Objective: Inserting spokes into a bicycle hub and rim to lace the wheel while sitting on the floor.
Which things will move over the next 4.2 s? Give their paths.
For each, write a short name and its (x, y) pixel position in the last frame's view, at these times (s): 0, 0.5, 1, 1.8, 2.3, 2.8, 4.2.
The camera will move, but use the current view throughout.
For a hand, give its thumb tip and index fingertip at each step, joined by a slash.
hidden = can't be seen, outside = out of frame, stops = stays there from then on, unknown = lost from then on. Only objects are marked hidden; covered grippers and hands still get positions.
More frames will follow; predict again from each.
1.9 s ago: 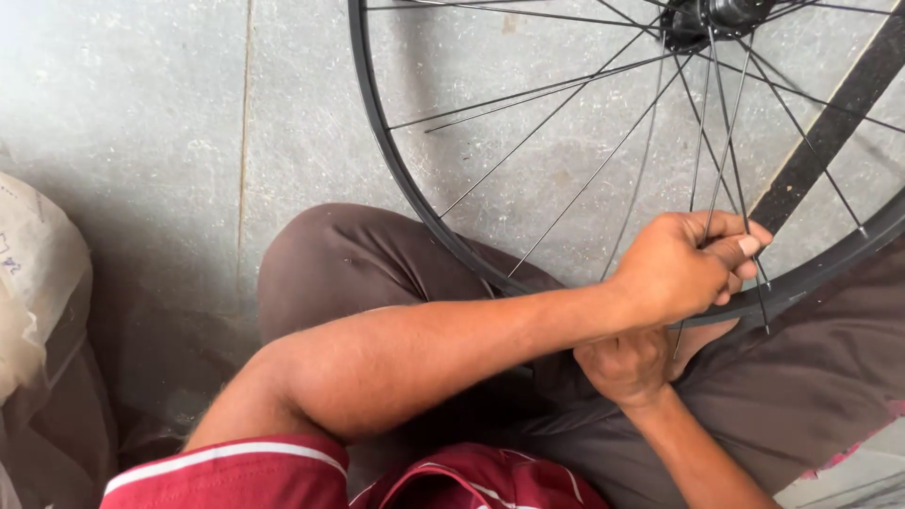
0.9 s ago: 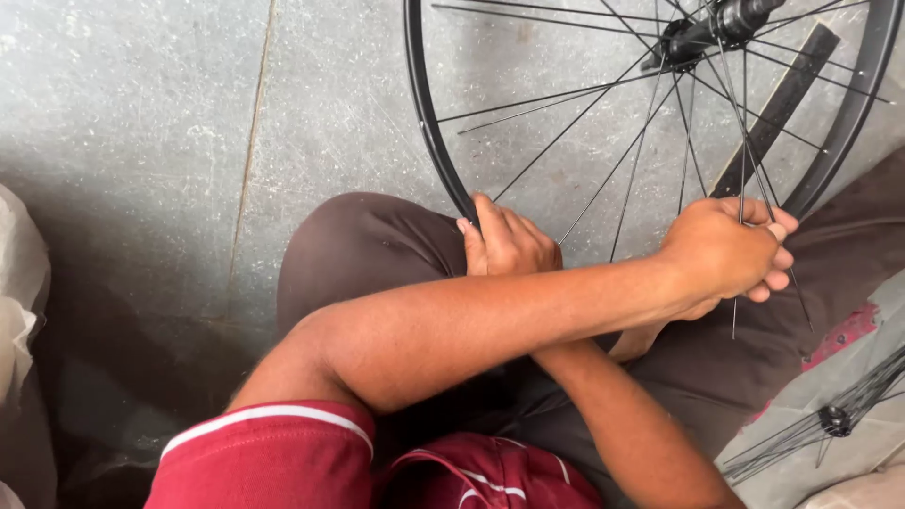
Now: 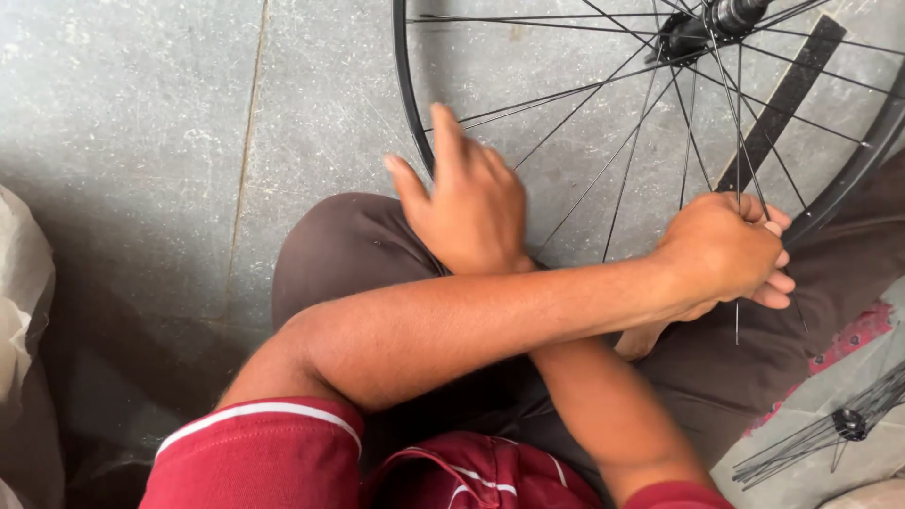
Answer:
black spoked bicycle wheel: (672, 71) (662, 66) (659, 67) (647, 174) (645, 174) (618, 199) (637, 229)
left hand: (781, 227)/(785, 238) (772, 227)/(780, 232) (766, 213)/(772, 223) (748, 246)/(759, 251) (742, 241)/(745, 251) (741, 261)/(740, 270) (731, 277)/(732, 284)
right hand: (397, 160)/(444, 113) (402, 140)/(422, 133) (403, 133)/(419, 131) (538, 302)/(560, 283) (536, 289)/(548, 282) (701, 352)/(726, 335) (758, 373)/(754, 360)

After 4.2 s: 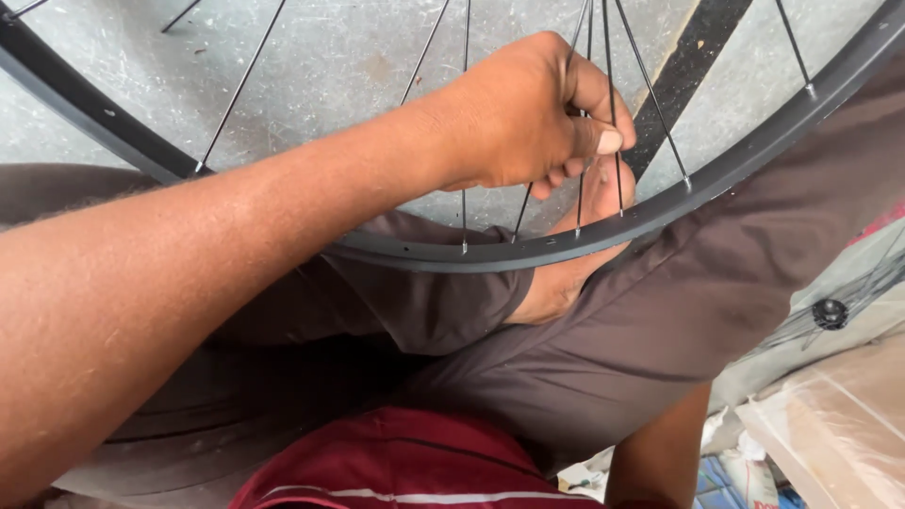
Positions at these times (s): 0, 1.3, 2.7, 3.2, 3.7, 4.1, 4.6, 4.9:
black spoked bicycle wheel: (452, 64) (419, 71) outside outside outside outside outside outside
small silver spoke nipple: hidden hidden hidden hidden hidden (782, 232) (492, 243) hidden
left hand: (611, 137)/(618, 149) (597, 120)/(589, 134) (613, 157)/(577, 155) (613, 149)/(578, 161) (598, 155)/(568, 157) (598, 151)/(544, 152) (480, 148)/(483, 137) (495, 130)/(491, 101)
right hand: (714, 267)/(710, 252) (786, 281)/(794, 274) (601, 188)/(607, 177) (747, 246)/(755, 245) (707, 210)/(713, 201) (785, 234)/(793, 238) (501, 239)/(506, 227) (493, 199)/(508, 198)

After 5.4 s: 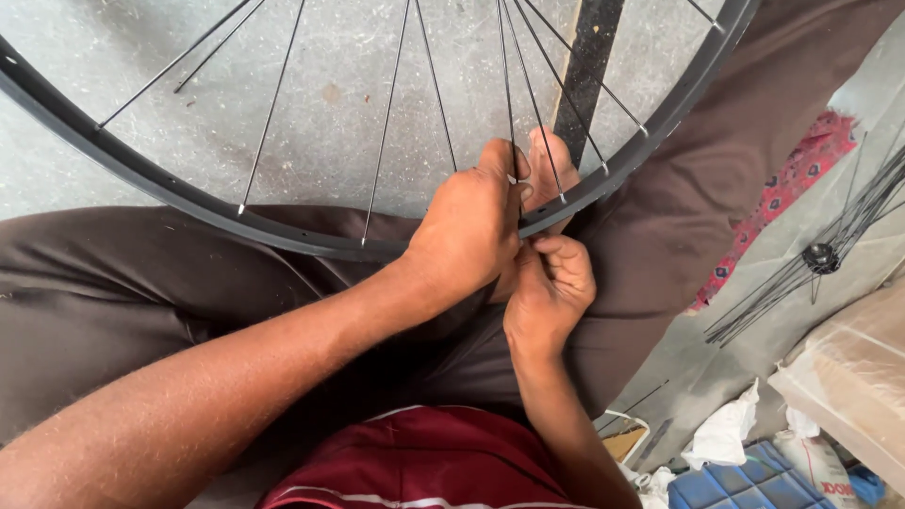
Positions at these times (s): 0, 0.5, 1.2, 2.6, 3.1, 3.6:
black spoked bicycle wheel: (375, 78) (370, 68) (371, 68) outside outside outside
left hand: (524, 194)/(508, 176) (522, 192)/(507, 180) (520, 197)/(509, 175) (518, 235)/(510, 182) (522, 254)/(499, 195) (520, 231)/(502, 187)
right hand: (527, 245)/(541, 246) (523, 239)/(535, 238) (526, 232)/(539, 230) outside unknown

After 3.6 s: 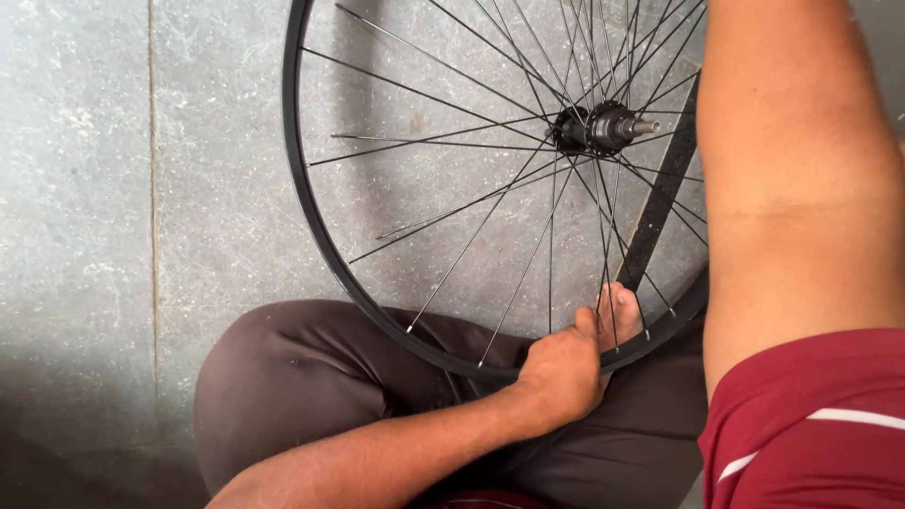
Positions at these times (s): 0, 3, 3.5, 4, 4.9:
black spoked bicycle wheel: (559, 134) (575, 143) (530, 142) (511, 138) (604, 204)
left hand: (595, 368)/(583, 333) (592, 388)/(588, 340) (594, 369)/(572, 334) (594, 357)/(581, 320) (522, 265)/(520, 238)

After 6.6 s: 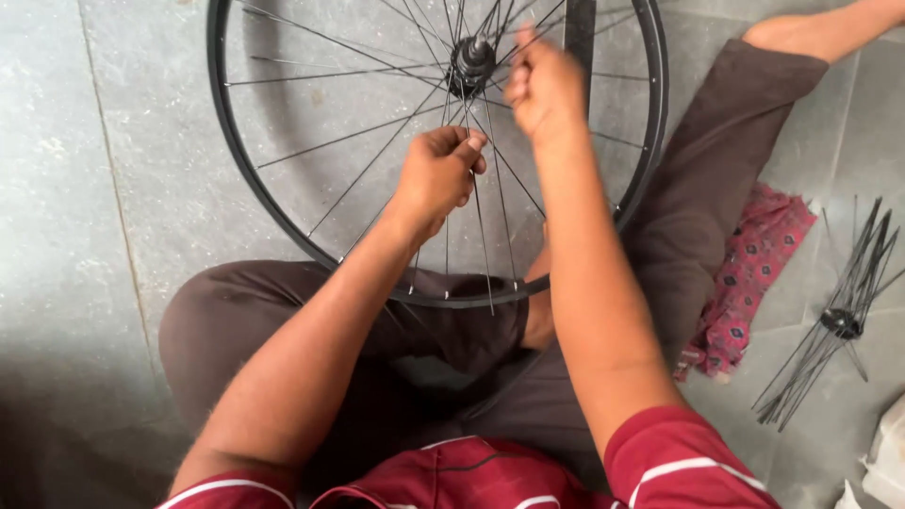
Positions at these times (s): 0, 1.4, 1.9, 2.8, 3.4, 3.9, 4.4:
black spoked bicycle wheel: (452, 85) (453, 193) (446, 199) (435, 197) (479, 168) (540, 160) (468, 146)
left hand: (478, 136)/(485, 147) (543, 246)/(545, 250) (550, 258)/(544, 242) (545, 255)/(539, 243) (563, 252)/(539, 230) (568, 244)/(548, 225) (557, 241)/(527, 217)
right hand: (532, 24)/(530, 37) (732, 267)/(730, 263) (566, 303)/(574, 291) (562, 288)/(574, 285) (655, 305)/(660, 297) (717, 262)/(720, 254) (712, 254)/(710, 248)

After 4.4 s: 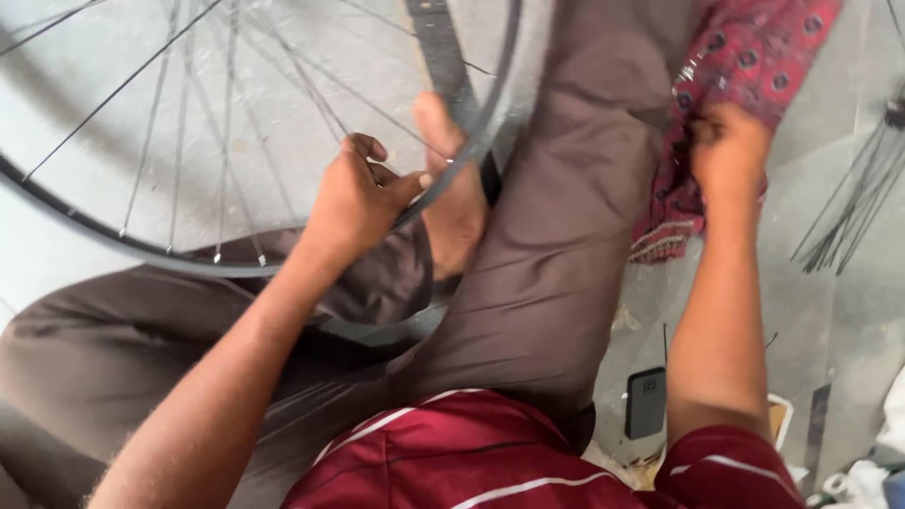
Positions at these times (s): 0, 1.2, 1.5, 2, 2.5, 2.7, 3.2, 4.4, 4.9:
black spoked bicycle wheel: (226, 92) (287, 131) (282, 131) (272, 131) (236, 66) (223, 30) (171, 50) outside outside
left hand: (416, 182)/(376, 159) (390, 194)/(388, 185) (390, 195)/(388, 185) (386, 206)/(379, 189) (386, 251)/(380, 215) (377, 267)/(373, 238) (334, 267)/(314, 282) (266, 56)/(287, 75) (289, 72)/(305, 67)
right hand: (709, 128)/(705, 121) (426, 246)/(432, 247) (427, 241)/(434, 244) (424, 229)/(429, 220) (405, 232)/(403, 226) (398, 246)/(399, 238) (434, 233)/(410, 205) outside outside

